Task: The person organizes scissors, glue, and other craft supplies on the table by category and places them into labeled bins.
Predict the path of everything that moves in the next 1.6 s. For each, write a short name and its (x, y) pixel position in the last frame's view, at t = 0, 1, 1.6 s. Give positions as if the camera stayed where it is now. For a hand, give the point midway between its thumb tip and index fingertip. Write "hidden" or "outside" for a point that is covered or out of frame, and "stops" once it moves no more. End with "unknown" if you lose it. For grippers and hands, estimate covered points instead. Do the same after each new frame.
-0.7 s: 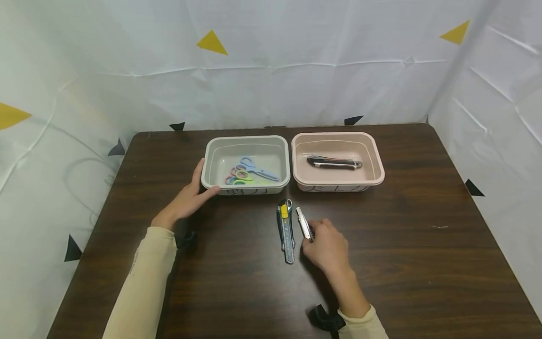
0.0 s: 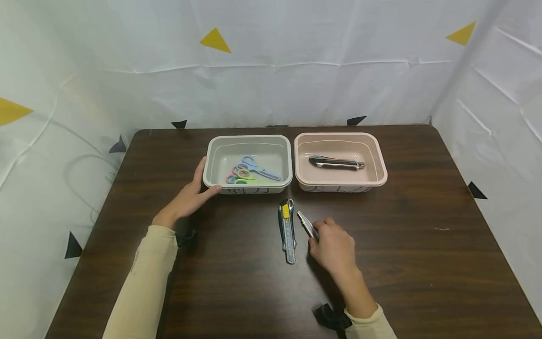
slim silver and black utility knife: (312, 231) (334, 199) (344, 164)
right hand: (313, 231) (332, 199) (343, 165)

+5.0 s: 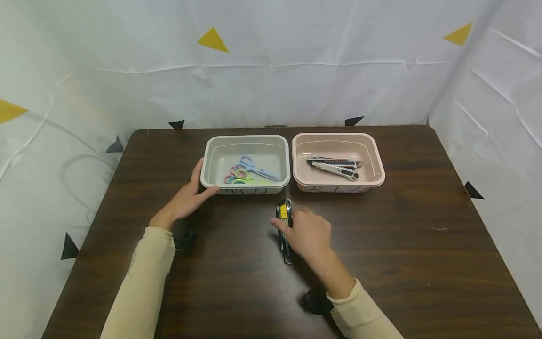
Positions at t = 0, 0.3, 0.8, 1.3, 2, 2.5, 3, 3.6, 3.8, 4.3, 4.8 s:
large black and yellow utility knife: (285, 232) (285, 232) (286, 229) (285, 234) (305, 233) (323, 208) (335, 175) (330, 167) (328, 170) (327, 171) (325, 174)
right hand: (283, 222) (282, 226) (286, 226) (289, 231) (305, 230) (324, 208) (337, 176) (331, 167) (330, 170) (327, 172) (327, 174)

